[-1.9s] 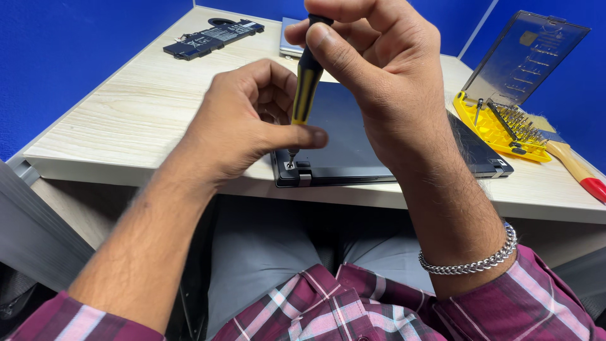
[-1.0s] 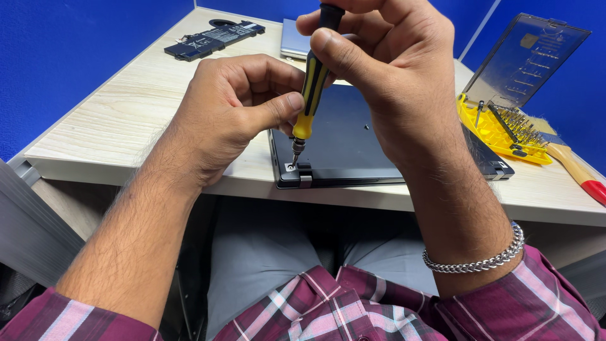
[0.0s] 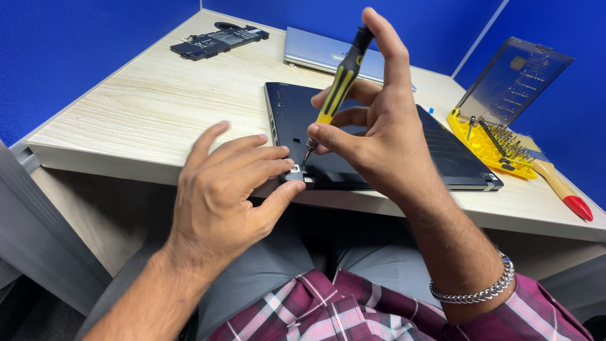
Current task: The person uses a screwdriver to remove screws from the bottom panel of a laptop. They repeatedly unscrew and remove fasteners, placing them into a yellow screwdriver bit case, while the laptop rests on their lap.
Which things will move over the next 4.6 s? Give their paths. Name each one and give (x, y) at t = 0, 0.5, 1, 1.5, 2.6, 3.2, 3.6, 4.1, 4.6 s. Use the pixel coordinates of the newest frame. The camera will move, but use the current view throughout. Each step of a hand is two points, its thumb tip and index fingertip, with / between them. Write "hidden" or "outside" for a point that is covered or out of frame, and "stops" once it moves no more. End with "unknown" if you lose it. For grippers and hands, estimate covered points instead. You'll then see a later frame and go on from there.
yellow and black screwdriver: (340, 88) (340, 94) (344, 94) (347, 97) (377, 87) (486, 84) (553, 123) (566, 140) (553, 135)
tiny black screw: (295, 170) (295, 170) (295, 170) (295, 170) (314, 142) (414, 112) hidden hidden hidden
left hand: (296, 185)/(287, 168) (289, 182)/(286, 171) (289, 179)/(285, 171) (290, 178)/(285, 167) (309, 142)/(305, 147) (419, 124)/(405, 117) (466, 143)/(461, 134) (469, 149)/(470, 144) (478, 158)/(469, 150)
right hand: (312, 127)/(374, 15) (314, 124)/(372, 32) (314, 121)/(382, 31) (319, 121)/(394, 37) (353, 100)/(430, 35) (460, 85)/(544, 57) (524, 118)/outside (539, 131)/outside (530, 128)/outside

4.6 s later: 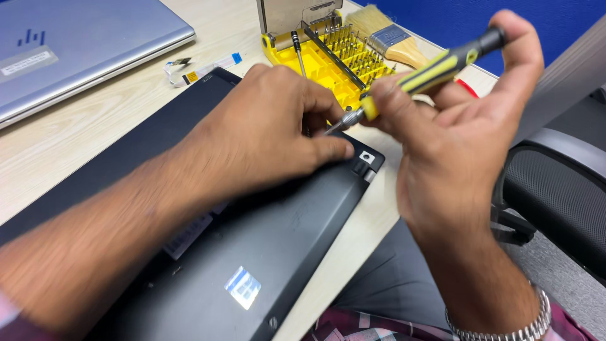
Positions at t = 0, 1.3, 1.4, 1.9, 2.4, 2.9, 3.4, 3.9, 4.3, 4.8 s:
yellow and black screwdriver: (423, 78) (391, 110) (390, 110) (379, 113) (324, 334) (237, 283) (102, 312) (51, 321) (59, 319) (175, 162)
black laptop: (194, 227) (194, 227) (194, 227) (169, 244) (144, 281) outside outside stops
tiny black screw: hidden hidden hidden (140, 283) (140, 283) (140, 283) (118, 301) hidden hidden hidden
left hand: (340, 151)/(324, 133) (342, 163)/(344, 155) (341, 163)/(343, 156) (117, 171)/(74, 154) (7, 244)/outside outside/(12, 307) outside outside outside outside
right hand: (386, 88)/(498, 22) (357, 127)/(448, 41) (360, 126)/(448, 41) (383, 105)/(425, 42) outside (195, 328)/(197, 290) outside/(84, 329) outside/(72, 334) (107, 326)/(92, 314) (171, 184)/(192, 162)

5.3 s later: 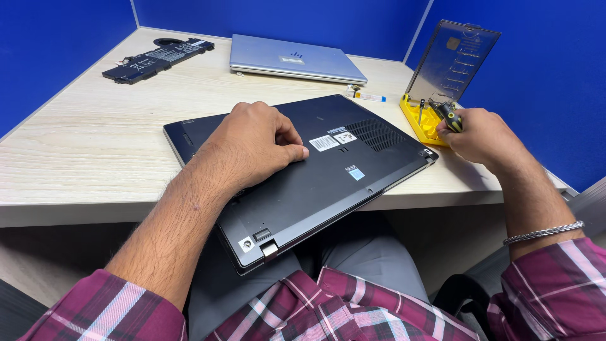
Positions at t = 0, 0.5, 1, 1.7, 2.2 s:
yellow and black screwdriver: (452, 119) (445, 147) (372, 231) (400, 192) hidden
black laptop: (296, 168) (296, 168) (300, 164) (324, 153) (353, 136)
left hand: (303, 154)/(294, 150) (299, 129)/(292, 130) (296, 154)/(289, 152) (304, 118)/(287, 113) (238, 110)/(251, 132)
right hand: (441, 130)/(449, 130) (408, 153)/(418, 166) (345, 175)/(340, 207) (381, 154)/(381, 156) (448, 138)/(440, 150)

